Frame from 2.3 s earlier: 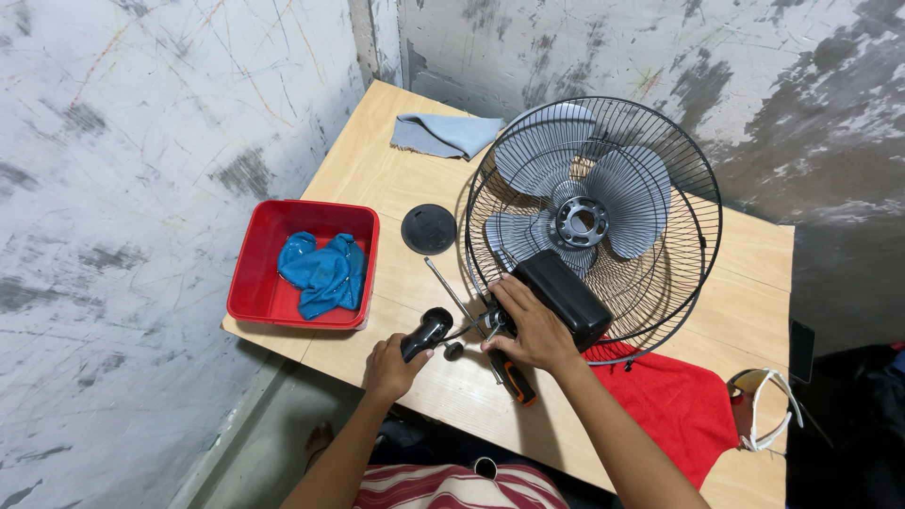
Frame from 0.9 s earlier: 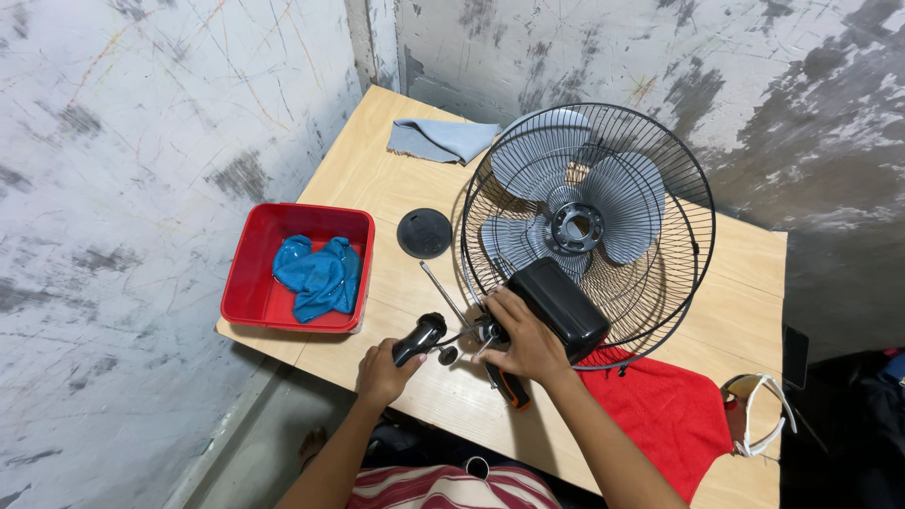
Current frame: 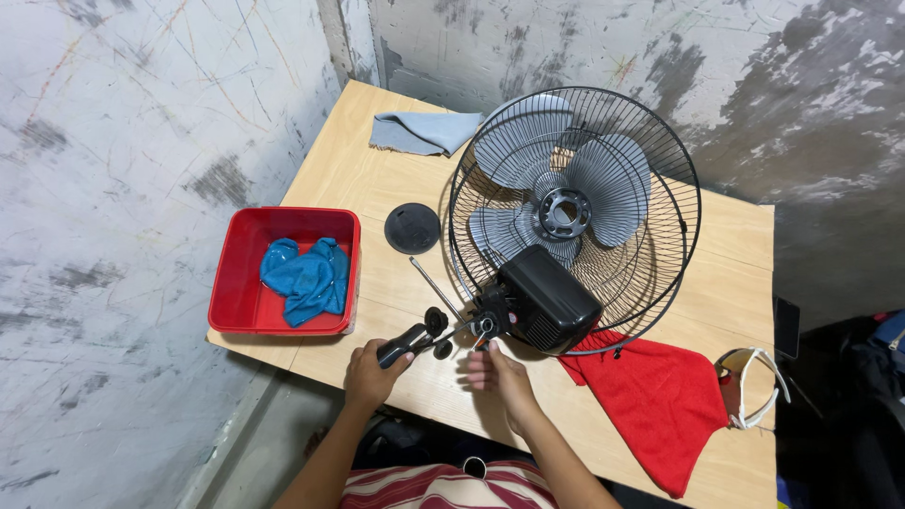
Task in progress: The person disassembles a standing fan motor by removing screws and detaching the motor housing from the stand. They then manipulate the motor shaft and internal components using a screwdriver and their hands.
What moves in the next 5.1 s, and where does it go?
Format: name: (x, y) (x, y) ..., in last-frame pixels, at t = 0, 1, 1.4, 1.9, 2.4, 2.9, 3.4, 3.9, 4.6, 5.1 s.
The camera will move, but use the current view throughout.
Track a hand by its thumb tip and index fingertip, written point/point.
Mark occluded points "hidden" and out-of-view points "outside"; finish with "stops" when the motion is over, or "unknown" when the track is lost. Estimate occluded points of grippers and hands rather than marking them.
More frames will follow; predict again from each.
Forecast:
black plastic fan neck tube: (406, 342) (403, 349) (406, 349) (405, 353) (389, 368) stops
left hand: (412, 357)/(386, 347) (413, 362)/(386, 350) (416, 361)/(381, 339) (417, 358)/(380, 332) (486, 322)/(478, 318) (481, 317)/(482, 317) (479, 316)/(487, 324) (484, 323)/(486, 328) (484, 332)/(481, 313) (483, 335)/(482, 320)
right hand: (492, 343)/(472, 357) (499, 333)/(487, 355) (491, 344)/(475, 352) (487, 339)/(476, 347) (475, 339)/(471, 348) (481, 336)/(467, 341) (479, 337)/(466, 343) (481, 340)/(469, 346) (483, 342)/(485, 334) (483, 342)/(484, 339)

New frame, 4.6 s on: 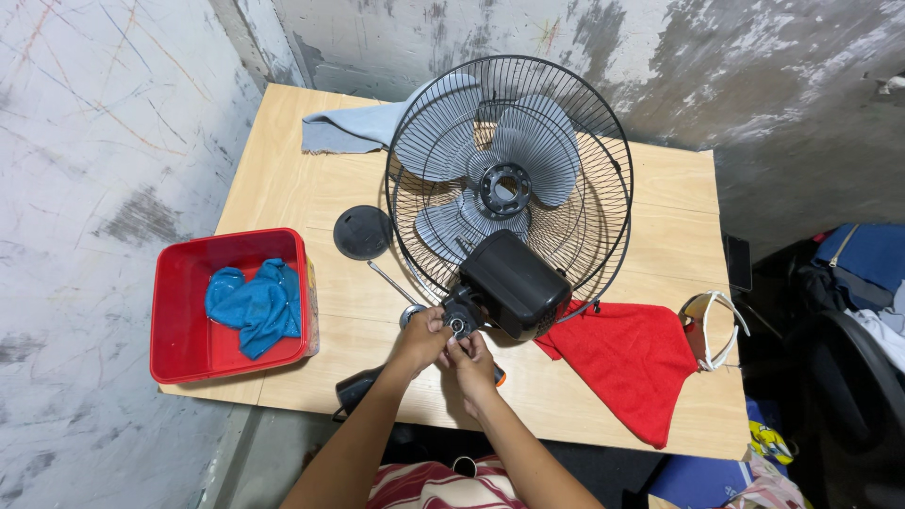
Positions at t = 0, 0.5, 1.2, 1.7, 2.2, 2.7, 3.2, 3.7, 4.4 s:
black plastic fan neck tube: (356, 389) (356, 389) (356, 389) (356, 389) (376, 386) (376, 391) (360, 399) (353, 397) (356, 403)
black power cord: (451, 341) (453, 342) (451, 342) (441, 344) (423, 362) (407, 363) (392, 372) (386, 362) (395, 354)
left hand: (450, 329)/(445, 309) (449, 333)/(447, 317) (447, 328)/(454, 321) (433, 326)/(435, 315) (380, 411)/(364, 363) (376, 425)/(363, 384) (381, 426)/(362, 379) (378, 423)/(352, 375) (393, 427)/(366, 372)
right hand: (451, 339)/(452, 331) (451, 339)/(452, 335) (448, 340)/(452, 335) (449, 342)/(448, 343) (424, 373)/(424, 378) (387, 337)/(382, 335) (386, 390)/(392, 374) (398, 357)/(394, 348) (410, 348)/(400, 341)

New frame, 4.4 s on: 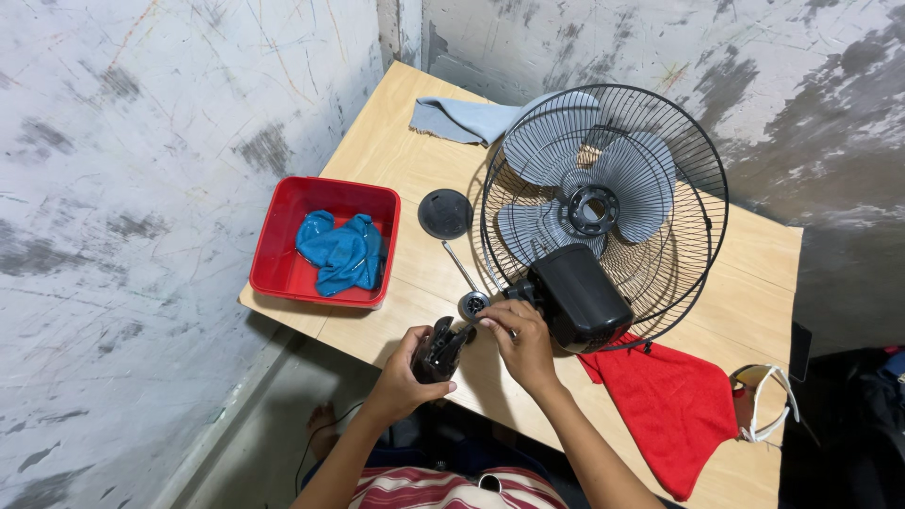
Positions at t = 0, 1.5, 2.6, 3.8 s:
black plastic fan neck tube: (438, 352) (445, 341) (438, 343) (453, 338)
black power cord: (472, 324) (425, 382) (415, 357) (419, 345)
left hand: (456, 388)/(441, 333) (413, 318)/(459, 344) (419, 347)/(415, 373) (418, 347)/(414, 370)
right hand: (487, 322)/(480, 314) (452, 306)/(428, 342) (451, 311)/(429, 330) (464, 309)/(436, 338)

